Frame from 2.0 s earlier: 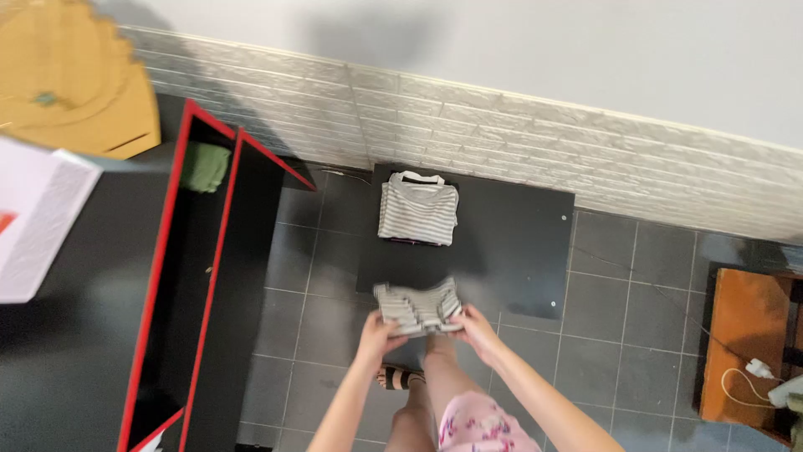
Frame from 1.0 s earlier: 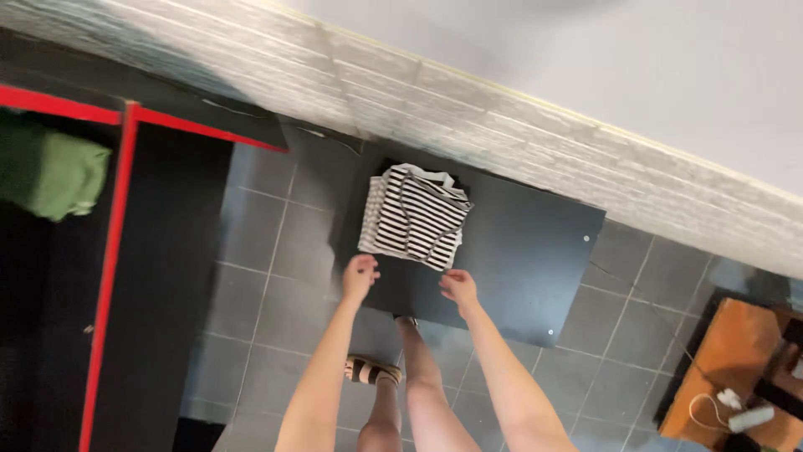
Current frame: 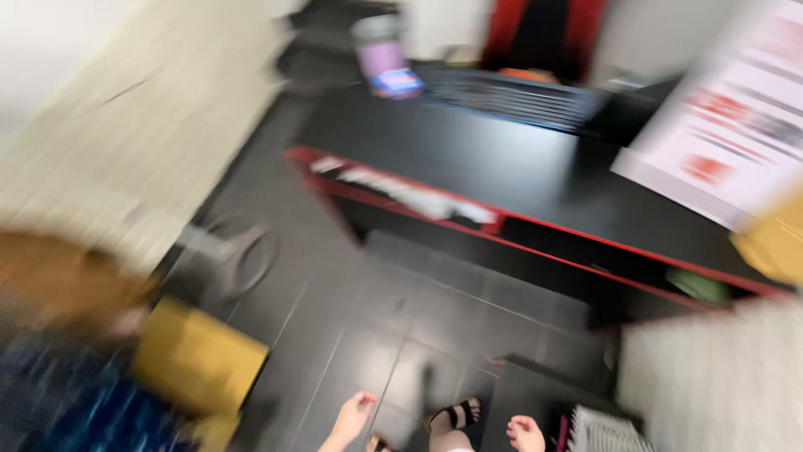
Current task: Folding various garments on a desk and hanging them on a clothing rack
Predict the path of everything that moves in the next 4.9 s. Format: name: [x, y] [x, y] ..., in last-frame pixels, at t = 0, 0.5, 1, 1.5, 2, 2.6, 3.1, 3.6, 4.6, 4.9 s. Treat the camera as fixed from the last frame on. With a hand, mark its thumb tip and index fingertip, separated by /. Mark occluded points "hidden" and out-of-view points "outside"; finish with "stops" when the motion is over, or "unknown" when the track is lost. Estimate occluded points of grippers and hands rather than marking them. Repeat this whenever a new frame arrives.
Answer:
blue sweater with light blue stripes: [113, 412] [113, 412] [113, 412] [91, 391] [100, 395] outside outside outside outside outside
left hand: [376, 399]/[380, 398] outside outside outside outside outside outside outside outside outside
right hand: [510, 419]/[510, 415] [273, 399]/[272, 395] outside outside outside outside outside outside outside outside

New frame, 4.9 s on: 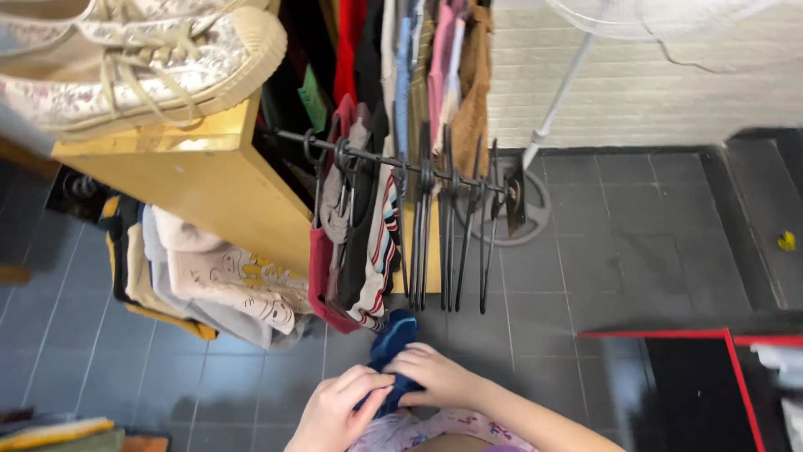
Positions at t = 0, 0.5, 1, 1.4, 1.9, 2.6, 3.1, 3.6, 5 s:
blue sweater with light blue stripes: [390, 352] [448, 447] outside outside outside outside outside outside outside
left hand: [387, 390]/[390, 381] [401, 428]/[407, 427] outside outside outside outside outside outside outside
right hand: [393, 407]/[385, 376] [508, 430]/[503, 427] outside outside outside outside outside outside outside

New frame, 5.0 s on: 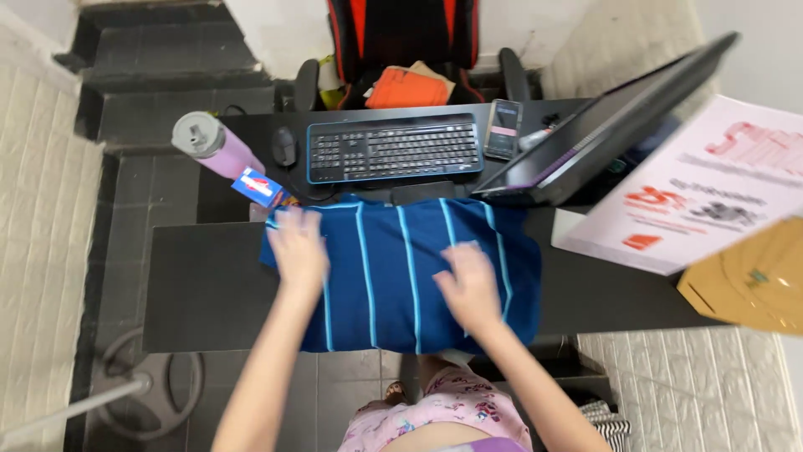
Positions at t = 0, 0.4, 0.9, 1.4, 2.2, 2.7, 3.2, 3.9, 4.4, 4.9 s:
blue sweater with light blue stripes: [404, 274] [372, 275] [361, 275] [368, 278] [369, 282] [368, 285] [370, 286] [351, 307] [359, 288] [365, 280]
left hand: [322, 232]/[319, 215] [315, 256]/[298, 228] [296, 250]/[281, 226] [267, 308]/[249, 301] [243, 342]/[243, 356] [238, 345]/[233, 361] [299, 387]/[296, 378] [247, 418]/[246, 410] [254, 333]/[249, 324] [288, 306]/[268, 294]
right hand: [434, 272]/[440, 252] [449, 250]/[460, 229] [443, 235]/[449, 205] [499, 298]/[513, 280] [487, 339]/[498, 331] [481, 354]/[486, 346] [470, 379]/[468, 374] [515, 345]/[500, 350] [509, 315]/[493, 311] [460, 314]/[457, 306]

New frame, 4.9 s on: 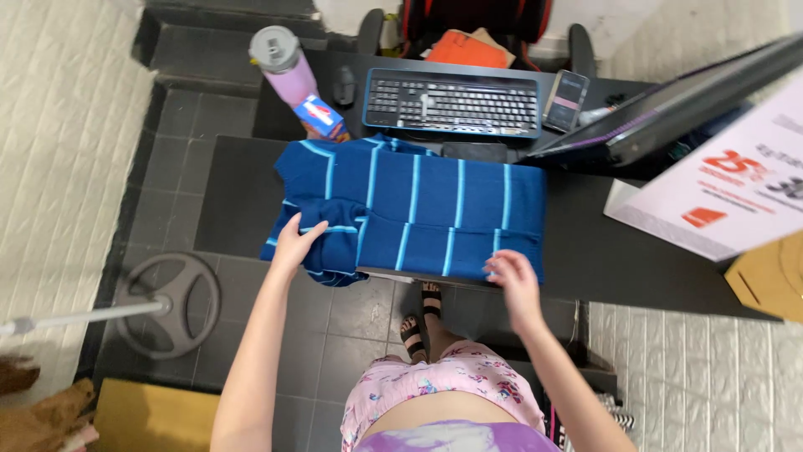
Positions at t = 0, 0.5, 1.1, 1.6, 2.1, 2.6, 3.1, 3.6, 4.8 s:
left hand: [337, 223]/[315, 212] [313, 210]/[310, 210] [305, 200]/[315, 198] [313, 212]/[326, 211] [311, 222]/[323, 220] [290, 223]/[309, 227] [295, 232]/[301, 235] [282, 248]/[282, 254] [381, 239]/[364, 204]
right hand: [499, 261]/[496, 254] [338, 278]/[342, 244] [423, 290]/[427, 258] [537, 246]/[539, 237] [567, 262]/[559, 258] [539, 249]/[554, 250] [560, 241]/[566, 238] [577, 244]/[579, 241] [486, 257]/[494, 229]

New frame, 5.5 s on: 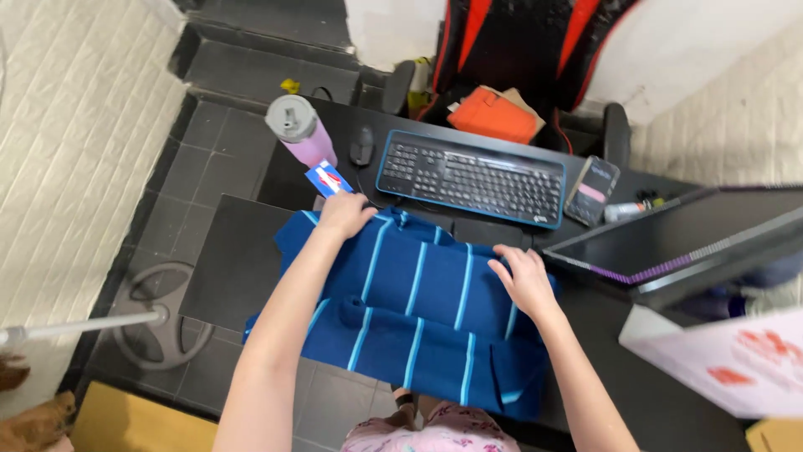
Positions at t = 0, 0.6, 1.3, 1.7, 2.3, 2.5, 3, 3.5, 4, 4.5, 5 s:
blue sweater with light blue stripes: [408, 311] [409, 297] [403, 313] [406, 315] [399, 319] [400, 323] [393, 329] [396, 339] [403, 332] [399, 318] [404, 325]
left hand: [377, 211]/[365, 204] [381, 210]/[381, 198] [342, 258]/[326, 229] [329, 248]/[332, 233] [365, 268]/[352, 249] [370, 271]/[368, 264] [321, 305]/[324, 297] [321, 317]/[316, 304] [342, 285]/[332, 278] [368, 309]/[358, 290] [338, 313]/[340, 311]
right hand: [489, 262]/[493, 251] [477, 253]/[482, 244] [524, 321]/[510, 303] [544, 317]/[534, 311] [465, 289]/[443, 288] [402, 267]/[368, 250] [443, 298]/[442, 273] [472, 412]/[463, 371] [554, 339]/[555, 332] [548, 316]/[555, 313] [564, 316]/[564, 315]

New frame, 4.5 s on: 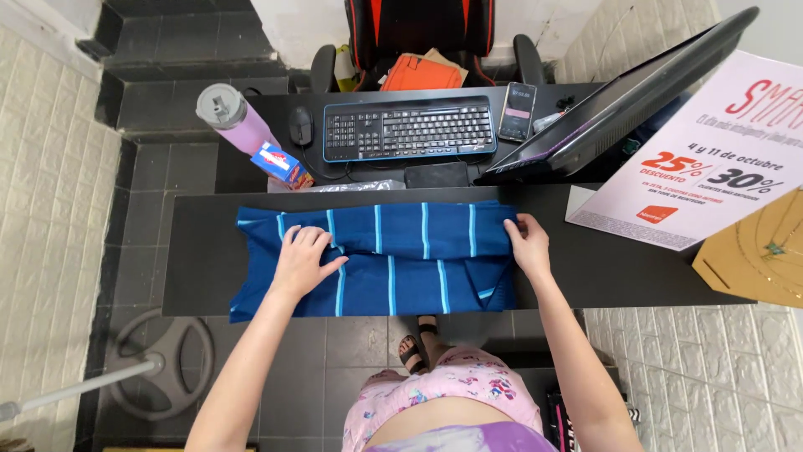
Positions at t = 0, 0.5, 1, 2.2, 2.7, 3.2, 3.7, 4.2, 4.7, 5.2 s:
blue sweater with light blue stripes: [376, 260] [380, 261] [378, 260] [368, 261] [372, 255] [375, 258] [368, 261] [374, 265] [341, 262] [332, 264]
left hand: [344, 257]/[330, 241] [316, 264]/[317, 260] [333, 258]/[326, 247] [474, 216]/[471, 209] [457, 232]/[460, 195] [490, 240]/[511, 238] [487, 234]/[487, 238] [449, 199]/[448, 206] [300, 235]/[300, 241] [296, 238]/[306, 237]
right hand: [507, 220]/[513, 219] [517, 212]/[518, 213] [508, 227]/[523, 226] [496, 266]/[490, 259] [476, 283]/[472, 286] [473, 281]/[524, 256] [482, 287]/[495, 273] [439, 281]/[449, 243] [305, 308]/[295, 276] [358, 272]/[363, 254]

